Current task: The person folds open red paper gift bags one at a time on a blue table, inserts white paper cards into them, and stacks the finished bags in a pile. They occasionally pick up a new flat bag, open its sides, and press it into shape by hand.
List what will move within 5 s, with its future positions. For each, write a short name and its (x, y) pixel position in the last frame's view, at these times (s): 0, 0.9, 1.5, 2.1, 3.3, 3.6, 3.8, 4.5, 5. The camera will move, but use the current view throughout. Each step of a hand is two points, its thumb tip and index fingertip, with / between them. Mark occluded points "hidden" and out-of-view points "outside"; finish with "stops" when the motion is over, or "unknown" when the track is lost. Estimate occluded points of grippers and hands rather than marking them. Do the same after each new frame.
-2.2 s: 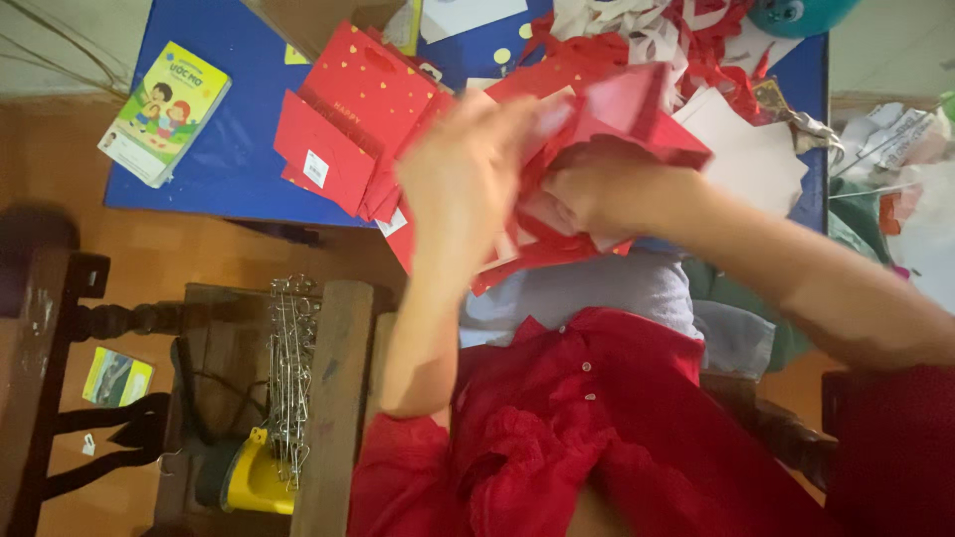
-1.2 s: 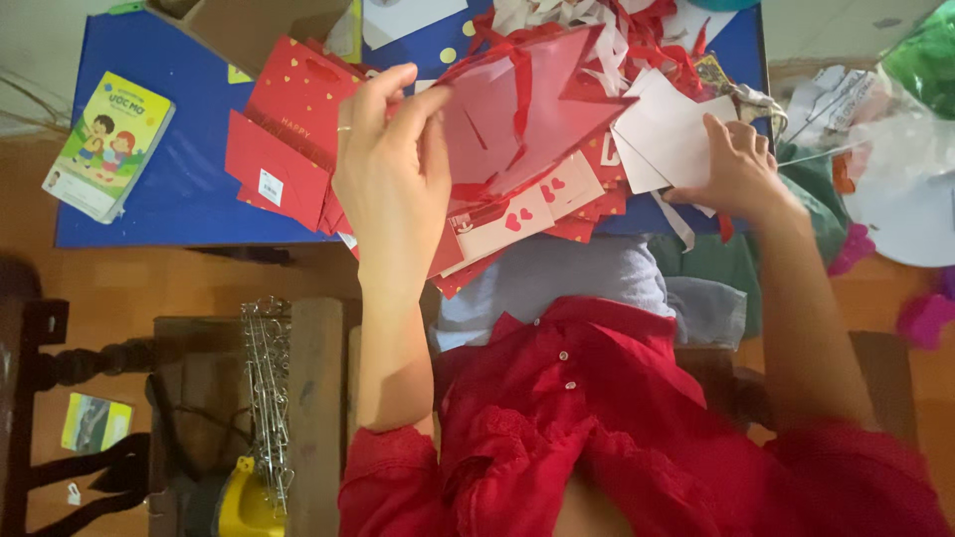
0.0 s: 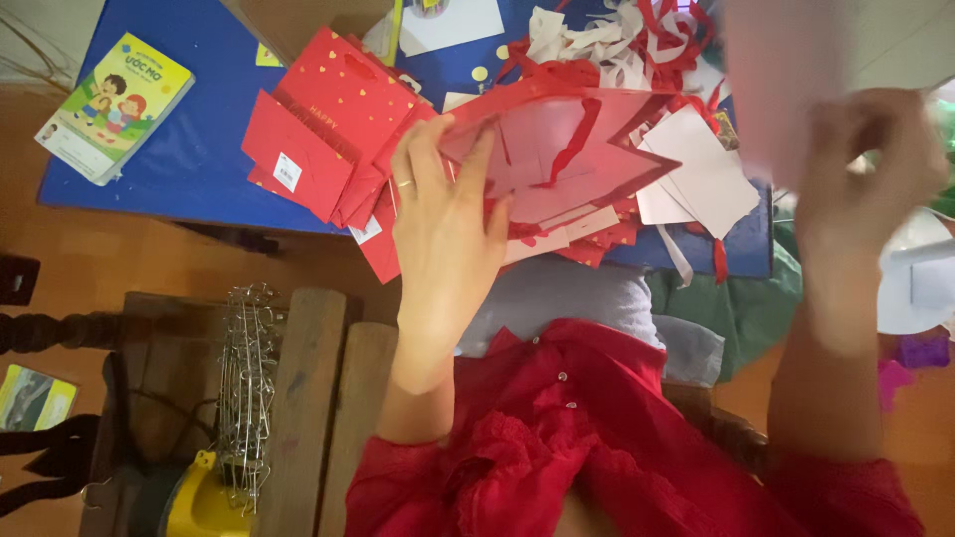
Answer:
red gift bag with gold hearts: (564, 152) (557, 166) (608, 156) (589, 136) (556, 153) (558, 127) (546, 155) (554, 240) (553, 233)
white paper card: (785, 82) (559, 181) (552, 144) (548, 118) (529, 150) (534, 139) (540, 162) hidden hidden
left hand: (500, 199)/(489, 130) (462, 199)/(454, 141) (519, 229)/(527, 155) (482, 167)/(489, 88) (450, 196)/(428, 119) (430, 166)/(380, 78) (421, 164)/(425, 95) (465, 191)/(465, 161) (463, 197)/(449, 168)
right hand: (797, 142)/(815, 139) (644, 211)/(633, 187) (542, 149)/(521, 120) (560, 182)/(524, 149) (680, 187)/(659, 151) (620, 185)/(669, 67) (583, 219)/(641, 87) (619, 247)/(594, 201) (607, 247)/(631, 158)

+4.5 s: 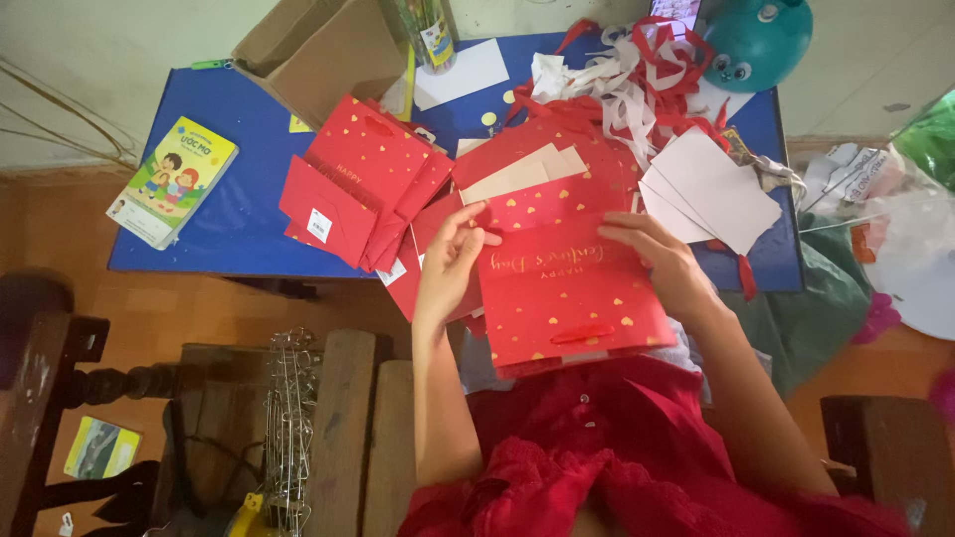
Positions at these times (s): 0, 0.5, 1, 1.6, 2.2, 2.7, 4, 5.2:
red gift bag with gold hearts: (570, 268) (569, 262) (547, 282) (552, 276) (539, 317) (541, 311) (533, 266) (555, 303)
left hand: (480, 229)/(479, 201) (479, 234)/(465, 208) (499, 251)/(483, 215) (496, 254)/(490, 233) (450, 235)/(476, 236) (478, 234)/(489, 233) (561, 267)/(569, 260) (557, 236)/(560, 185)
right hand: (636, 270)/(605, 228) (622, 272)/(638, 184) (594, 241)/(601, 186) (606, 240)/(614, 186) (612, 243)/(587, 213) (603, 228)/(610, 210) (624, 197)/(623, 195) (614, 212)/(615, 194)

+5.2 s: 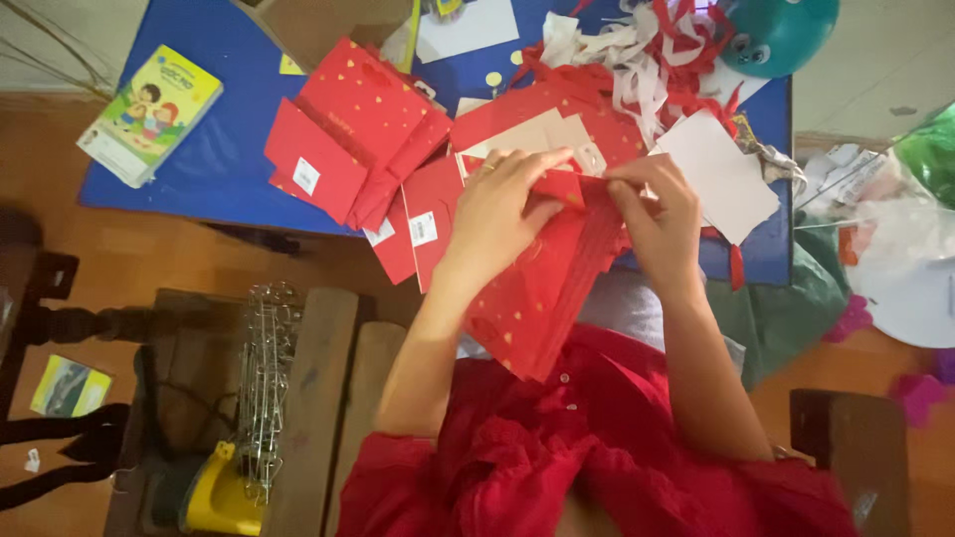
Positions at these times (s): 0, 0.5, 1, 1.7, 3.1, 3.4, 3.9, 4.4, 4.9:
red gift bag with gold hearts: (545, 276) (565, 240) (566, 242) (556, 240) (370, 120) stops
cream and red gift bag: (485, 167) (485, 167) (485, 167) (485, 167) (485, 167) (476, 208) (573, 188) (629, 175) (626, 165)
left hand: (554, 206)/(563, 152) (564, 197)/(569, 182) (503, 201)/(502, 169) (508, 221)/(499, 190) (577, 209)/(530, 157) (544, 202)/(533, 193) (538, 225)/(529, 225) (468, 137)/(475, 108) (483, 157)/(481, 147)
right hand: (614, 187)/(618, 168) (608, 206)/(630, 130) (631, 190)/(650, 133) (633, 192)/(649, 134) (604, 200)/(615, 168) (602, 208)/(600, 181) (565, 258)/(557, 240) (545, 240)/(562, 255) (681, 209)/(696, 194)

